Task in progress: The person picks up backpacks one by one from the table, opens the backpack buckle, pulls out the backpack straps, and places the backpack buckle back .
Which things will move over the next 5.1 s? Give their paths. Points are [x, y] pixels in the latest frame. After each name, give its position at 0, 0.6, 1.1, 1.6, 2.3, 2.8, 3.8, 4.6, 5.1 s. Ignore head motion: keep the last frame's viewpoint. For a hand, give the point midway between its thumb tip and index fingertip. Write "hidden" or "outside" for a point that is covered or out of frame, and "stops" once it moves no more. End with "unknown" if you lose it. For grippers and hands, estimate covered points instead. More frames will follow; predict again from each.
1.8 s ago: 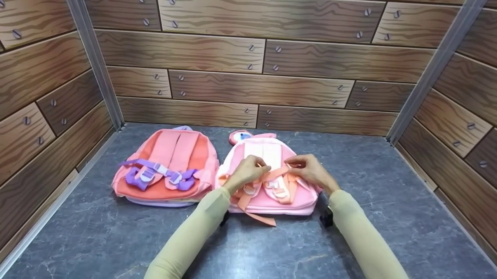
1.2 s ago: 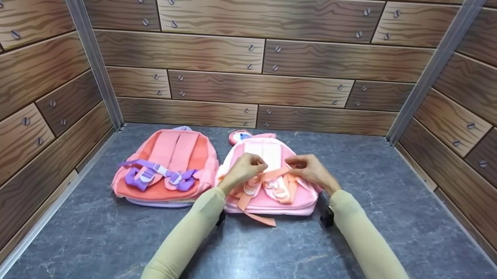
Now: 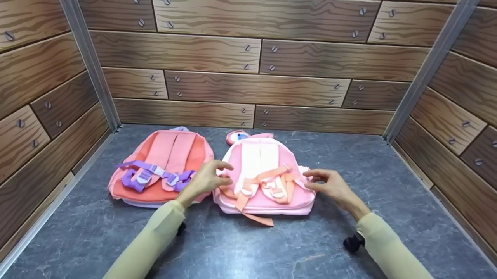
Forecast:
light pink backpack with orange straps: [264, 176] [263, 175] [267, 176] [281, 176] [294, 176] [305, 176] [325, 174] [344, 174] [349, 174]
left hand: [241, 178] [240, 187] [244, 188] [257, 189] [267, 186] [278, 188] [299, 186] [316, 186] [320, 186]
right hand: [309, 182] [311, 192] [315, 194] [330, 192] [343, 193] [354, 193] [376, 191] [394, 192] [401, 192]

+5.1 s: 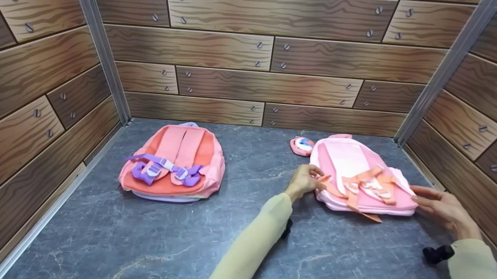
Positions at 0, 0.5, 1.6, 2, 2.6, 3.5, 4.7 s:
left hand: [329, 186] [325, 182] [276, 174] [257, 175] [233, 172] [186, 160] [158, 165]
right hand: [412, 196] [411, 185] [343, 176] [324, 181] [293, 187] [247, 187] [224, 177]

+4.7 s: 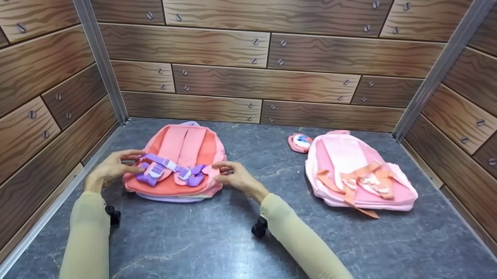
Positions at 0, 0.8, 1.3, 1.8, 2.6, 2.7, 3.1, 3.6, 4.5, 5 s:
coral backpack with purple straps: [178, 161] [196, 163] [209, 165] [225, 166] [246, 167] [249, 167] [256, 168] stops
left hand: [156, 164] [174, 172] [187, 173] [203, 175] [224, 176] [226, 176] [233, 176] [238, 177] [251, 164] [262, 171]
right hand: [222, 176] [242, 178] [255, 180] [272, 182] [294, 183] [296, 183] [305, 183] [313, 181] [279, 175] [268, 177]

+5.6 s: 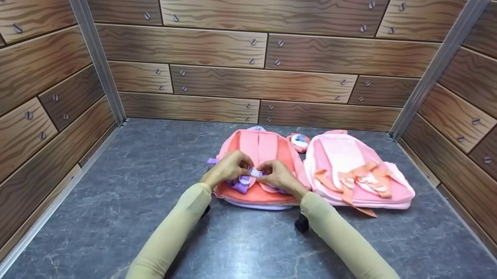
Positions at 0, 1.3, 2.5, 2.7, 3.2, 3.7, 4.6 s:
right hand: [263, 179] [265, 176] [270, 174] [272, 174] [266, 170] [261, 172] [260, 173]

